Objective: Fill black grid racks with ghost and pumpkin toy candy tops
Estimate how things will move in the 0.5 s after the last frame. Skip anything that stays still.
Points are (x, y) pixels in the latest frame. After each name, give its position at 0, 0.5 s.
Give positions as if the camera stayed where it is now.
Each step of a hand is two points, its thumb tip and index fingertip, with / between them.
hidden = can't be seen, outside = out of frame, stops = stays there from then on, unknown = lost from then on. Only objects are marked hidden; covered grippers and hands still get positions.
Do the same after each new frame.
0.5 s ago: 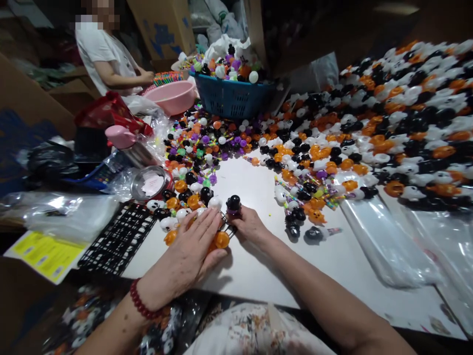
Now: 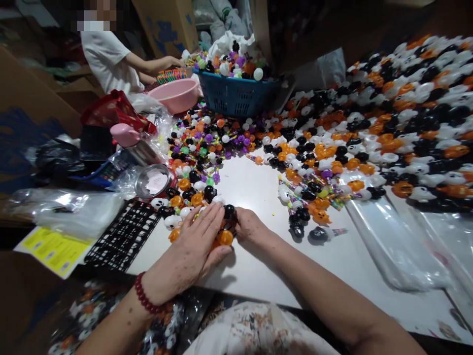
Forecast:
left hand: (226, 245)/(230, 210) (233, 235)/(236, 210)

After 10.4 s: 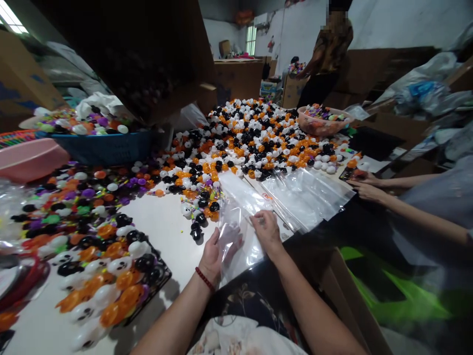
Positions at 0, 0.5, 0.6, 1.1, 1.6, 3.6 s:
clear plastic bag: (238, 235) (242, 244) (248, 243) (266, 238) (262, 244) (183, 256)
left hand: (220, 227)/(232, 225) (225, 229)/(228, 229) (227, 230)/(229, 230) (260, 252)/(250, 230) (231, 232)/(228, 241) (148, 228)/(153, 233)
right hand: (252, 216)/(255, 216) (263, 214)/(261, 217) (271, 211)/(269, 220) (285, 215)/(271, 214) (305, 210)/(308, 209) (199, 286)/(214, 286)

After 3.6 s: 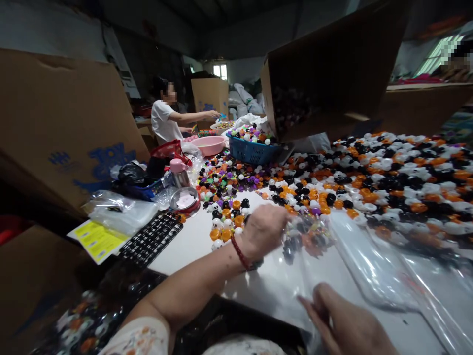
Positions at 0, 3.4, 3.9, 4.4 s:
clear plastic bag: (303, 261) hidden (255, 209) (251, 201)

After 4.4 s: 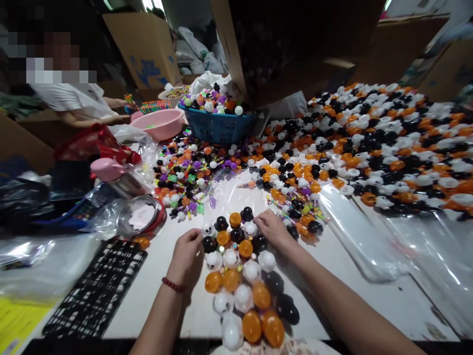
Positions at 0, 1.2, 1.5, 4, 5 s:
clear plastic bag: (233, 199) (228, 190) (232, 196) (251, 270) hidden
left hand: (207, 234)/(205, 239) (201, 213)/(200, 218) (201, 233)/(200, 239) outside (147, 214)/(142, 211)
right hand: (255, 218)/(256, 226) (252, 195)/(252, 200) (264, 217)/(261, 220) unknown

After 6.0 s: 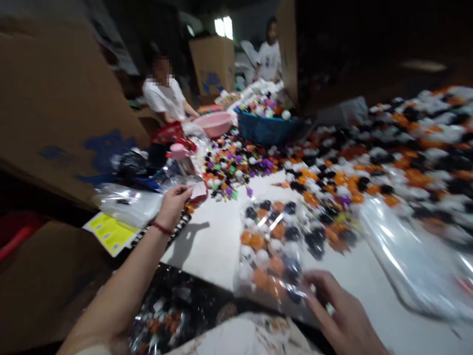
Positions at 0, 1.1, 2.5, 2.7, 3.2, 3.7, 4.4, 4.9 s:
black grid rack filled with toy candy tops: (271, 248) (275, 248) (154, 310) (177, 273) (255, 257) (288, 279) (276, 251) (282, 258)
clear plastic bag: (271, 254) (274, 257) (173, 285) (188, 254) (260, 258) (291, 285) (280, 264) (288, 266)
small white paper label: (197, 189) (260, 248) hidden hidden hidden (277, 271) (264, 250) (272, 259)
left hand: (195, 190)/(195, 196) (248, 233)/(242, 242) (80, 228)/(108, 230) (110, 209)/(132, 212) (210, 238)/(218, 222) (288, 332)/(308, 321) (299, 302)/(314, 285) (304, 312)/(322, 293)
right hand: (307, 291)/(304, 286) (291, 300)/(297, 316) (228, 204)/(234, 212) (231, 180)/(235, 188) (319, 212)/(309, 211) (379, 297)/(385, 304) (292, 290)/(285, 279) unknown

